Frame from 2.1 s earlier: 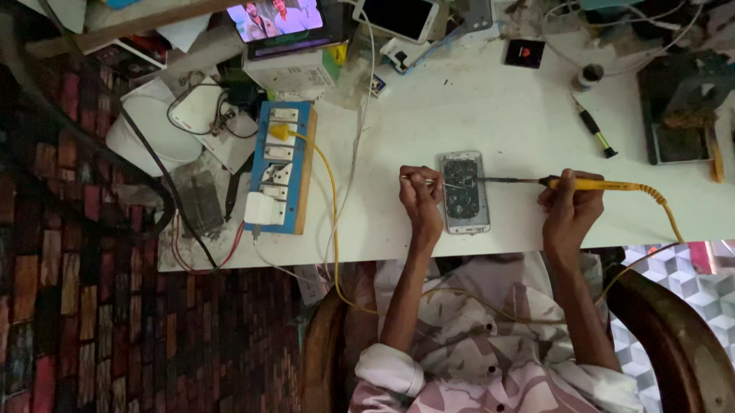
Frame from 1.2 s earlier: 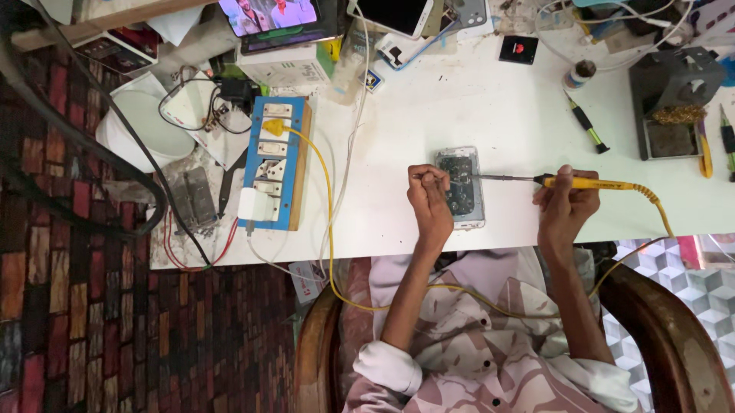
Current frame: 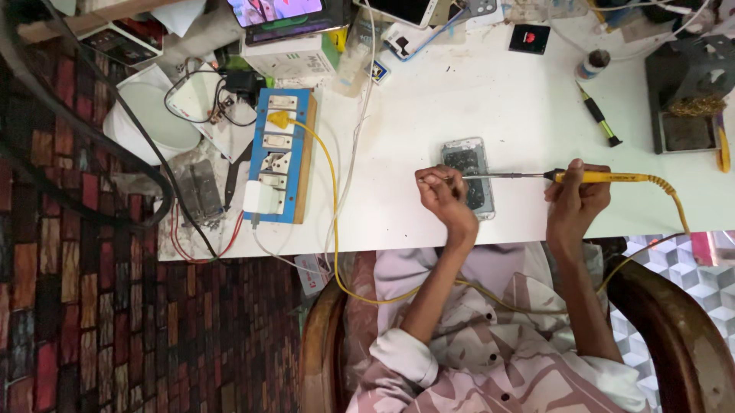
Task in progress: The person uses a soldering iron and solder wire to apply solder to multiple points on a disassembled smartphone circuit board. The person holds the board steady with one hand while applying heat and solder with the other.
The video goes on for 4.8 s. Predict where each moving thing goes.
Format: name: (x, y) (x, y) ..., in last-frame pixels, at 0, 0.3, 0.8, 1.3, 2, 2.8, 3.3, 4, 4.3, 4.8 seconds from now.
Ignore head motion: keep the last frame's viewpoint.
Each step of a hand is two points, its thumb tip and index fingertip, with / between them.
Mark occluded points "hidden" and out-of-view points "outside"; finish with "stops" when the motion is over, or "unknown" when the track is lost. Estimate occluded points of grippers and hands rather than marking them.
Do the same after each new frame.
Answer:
yellow soldering iron: (587, 177) (588, 176) (587, 175) (583, 177) (579, 165) (577, 164) (574, 164) (579, 166) stops
thin metal tweezers: (446, 178) (439, 171) (440, 170) (440, 172) (431, 170) stops
left hand: (427, 174)/(442, 178) (423, 163)/(432, 158) (430, 163)/(438, 164) (431, 164)/(437, 165) (421, 163)/(419, 156) (412, 163)/(412, 161) (414, 161)/(418, 162) (418, 165)/(423, 166) stops
right hand: (578, 161)/(573, 172) (578, 160)/(574, 170) (578, 160)/(573, 169) (572, 163)/(568, 170) (567, 153)/(561, 162) (564, 154)/(559, 160) (562, 154)/(557, 161) (567, 153)/(564, 160) (574, 154)/(569, 162) (575, 153)/(569, 162)

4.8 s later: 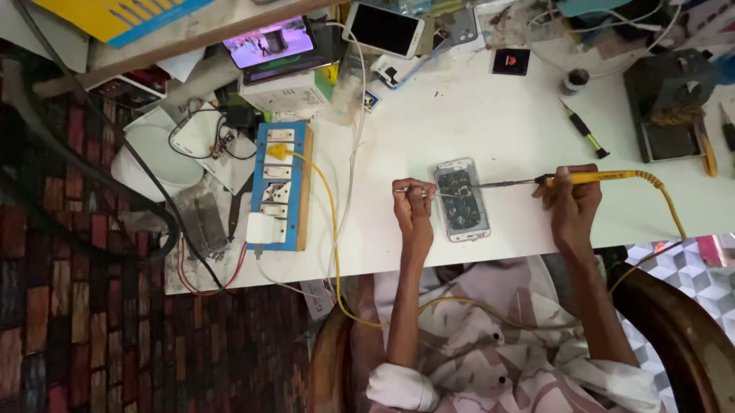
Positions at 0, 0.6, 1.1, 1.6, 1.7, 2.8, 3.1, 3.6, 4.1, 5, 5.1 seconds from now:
yellow soldering iron: (575, 178) (570, 178) (566, 178) (567, 176) (568, 176) (570, 178) (575, 181) (578, 187) (579, 189) (578, 194) (580, 196)
right hand: (566, 166)/(561, 174) (557, 168)/(553, 177) (553, 169)/(548, 177) (555, 166)/(549, 176) (556, 165)/(549, 176) (556, 169)/(551, 177) (564, 172)/(559, 180) (569, 178)/(566, 183) stops

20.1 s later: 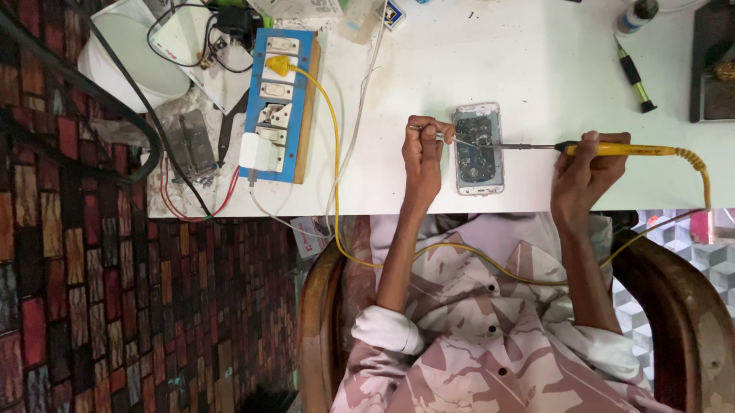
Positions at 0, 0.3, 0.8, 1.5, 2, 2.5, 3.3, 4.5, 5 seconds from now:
yellow soldering iron: (603, 149) (600, 155) (602, 152) (605, 155) (597, 158) (601, 156) (595, 151) (583, 169) (582, 164)
right hand: (593, 133)/(590, 143) (592, 139)/(587, 151) (594, 134)/(591, 143) (598, 138)/(593, 147) (589, 140)/(588, 149) (592, 137)/(589, 147) (586, 134)/(584, 144) (571, 151)/(580, 160) (569, 148)/(576, 156)

